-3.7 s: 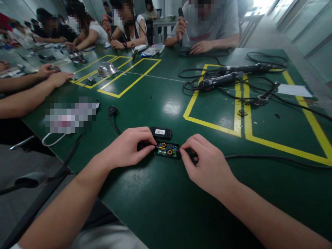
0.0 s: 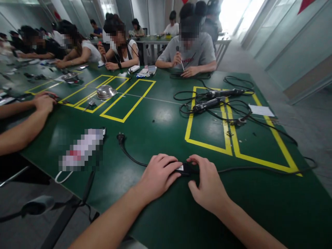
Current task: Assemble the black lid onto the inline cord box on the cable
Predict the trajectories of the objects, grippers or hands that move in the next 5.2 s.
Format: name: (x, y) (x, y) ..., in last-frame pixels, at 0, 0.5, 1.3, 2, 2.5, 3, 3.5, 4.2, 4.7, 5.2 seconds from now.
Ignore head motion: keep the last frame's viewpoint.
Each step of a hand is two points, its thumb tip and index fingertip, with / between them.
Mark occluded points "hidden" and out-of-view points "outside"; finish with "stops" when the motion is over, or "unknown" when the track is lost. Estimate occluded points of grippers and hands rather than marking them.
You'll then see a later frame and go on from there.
black lid with white label: (183, 168) (182, 170) (169, 154) (168, 154) (168, 154) (167, 152) (180, 170) (179, 168) (171, 155) (171, 155)
black inline cord box with circuit board: (184, 172) (182, 175) (175, 170) (177, 170) (178, 170) (178, 170) (180, 174) (179, 173) (176, 168) (177, 170)
left hand: (180, 173)/(182, 165) (179, 176)/(182, 169) (163, 157)/(164, 157) (165, 169)/(165, 171) (164, 167)/(166, 170) (160, 156)/(164, 150) (172, 171)/(178, 165) (173, 172)/(177, 163) (164, 160)/(165, 157) (166, 168)/(166, 170)
right hand: (195, 178)/(189, 161) (190, 179)/(183, 163) (188, 171)/(186, 172) (188, 170)/(187, 172) (192, 170)/(190, 175) (194, 172)/(188, 169) (190, 176)/(185, 160) (184, 173)/(182, 164) (189, 171)/(187, 172) (187, 171)/(185, 171)

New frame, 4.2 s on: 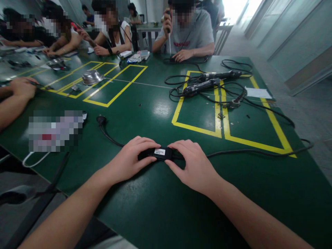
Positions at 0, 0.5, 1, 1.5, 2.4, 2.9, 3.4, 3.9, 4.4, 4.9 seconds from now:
black lid with white label: (162, 153) (154, 139) (154, 139) (154, 139) (154, 139) (154, 139) (155, 138) (150, 134) (161, 154) (157, 141)
left hand: (155, 156)/(160, 148) (147, 145)/(148, 142) (149, 153)/(149, 155) (145, 152)/(149, 156) (144, 153)/(146, 157) (147, 153)/(149, 157) (145, 146)/(152, 145) (145, 142)/(147, 135) (155, 158)/(160, 151) (150, 148)/(150, 140)
right hand: (168, 159)/(166, 149) (173, 156)/(171, 157) (171, 156)/(169, 157) (173, 155)/(170, 156) (174, 155)/(171, 158) (175, 154)/(174, 160) (175, 154)/(173, 158) (177, 159)/(170, 148) (167, 159)/(166, 149) (170, 158)/(169, 144)

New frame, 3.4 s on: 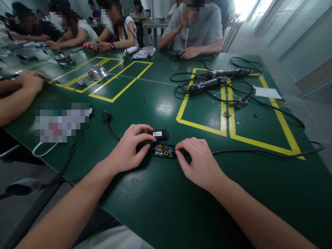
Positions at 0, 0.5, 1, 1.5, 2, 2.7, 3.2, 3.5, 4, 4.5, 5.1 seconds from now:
black lid with white label: (158, 134) (154, 130) (164, 150) (160, 137) (157, 135) (157, 135) (158, 135) (155, 133) (164, 149) (164, 148) (160, 135)
left hand: (148, 142)/(155, 141) (148, 137)/(150, 131) (157, 154)/(163, 148) (153, 143)/(154, 136) (150, 148)/(150, 149) (149, 148)/(151, 151) (149, 143)/(153, 144) (150, 138)/(153, 133) (156, 153)/(164, 146) (156, 152)/(162, 142) (151, 148)/(150, 149)
right hand: (178, 150)/(175, 155) (180, 156)/(173, 145) (170, 155)/(168, 146) (172, 155)/(172, 141) (175, 152)/(172, 153) (177, 151)/(173, 154) (178, 149)/(175, 155) (181, 152)/(174, 146) (172, 156)/(170, 144) (171, 155)/(171, 144) (174, 153)/(174, 153)

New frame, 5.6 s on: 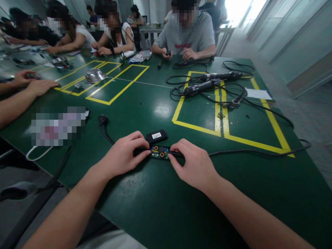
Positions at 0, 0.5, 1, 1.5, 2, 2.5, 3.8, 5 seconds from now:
black lid with white label: (157, 136) (157, 136) (157, 136) (152, 135) (161, 152) (162, 152) (159, 138) (155, 136)
left hand: (148, 150)/(148, 151) (144, 150)/(147, 154) (146, 150)/(148, 154) (147, 139)/(151, 137) (155, 156)/(163, 150) (155, 156)/(162, 148) (149, 150)/(151, 153) (149, 144)/(152, 138)
right hand: (171, 154)/(170, 154) (176, 151)/(175, 157) (176, 151)/(175, 157) (175, 153)/(171, 149) (170, 158)/(167, 141) (167, 156)/(165, 148) (172, 151)/(171, 154) (176, 156)/(171, 144)

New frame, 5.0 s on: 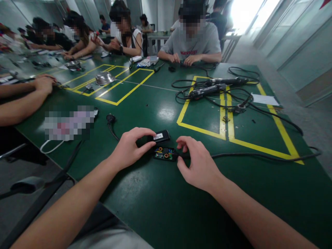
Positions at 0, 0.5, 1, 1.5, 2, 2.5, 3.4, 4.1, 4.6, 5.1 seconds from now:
black lid with white label: (160, 136) (165, 153) (157, 136) (158, 137) (158, 137) (159, 137) (164, 152) (156, 138) stops
left hand: (153, 144)/(156, 138) (160, 157)/(165, 151) (151, 139)/(152, 138) (152, 153)/(152, 154) (147, 151)/(150, 153) (153, 145)/(155, 144) (161, 158)/(168, 151) (154, 144)/(152, 144) (152, 152)/(150, 154) (150, 150)/(148, 156)
right hand: (180, 157)/(175, 145) (170, 158)/(170, 150) (176, 155)/(175, 152) (174, 155)/(173, 156) (178, 153)/(175, 156) (178, 154)/(175, 155) (170, 158)/(169, 150) (174, 155)/(172, 155) (173, 155)/(171, 155) (177, 153)/(175, 158)

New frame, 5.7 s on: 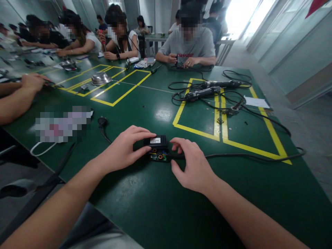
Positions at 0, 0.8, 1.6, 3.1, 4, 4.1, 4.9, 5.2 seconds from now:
black lid with white label: (157, 141) (153, 137) (152, 138) (152, 138) (147, 136) (155, 146) (160, 152) (160, 152)
left hand: (150, 148)/(157, 139) (147, 144)/(148, 140) (145, 153)/(145, 154) (143, 151)/(147, 153) (141, 143)/(143, 138) (147, 150)/(152, 143) (153, 155)/(159, 151) (153, 156)/(159, 151)
right hand: (174, 160)/(169, 145) (169, 157)/(169, 149) (170, 155)/(168, 155) (173, 153)/(173, 158) (173, 155)/(171, 152) (175, 160)/(171, 148) (165, 157)/(165, 150) (166, 157)/(164, 150)

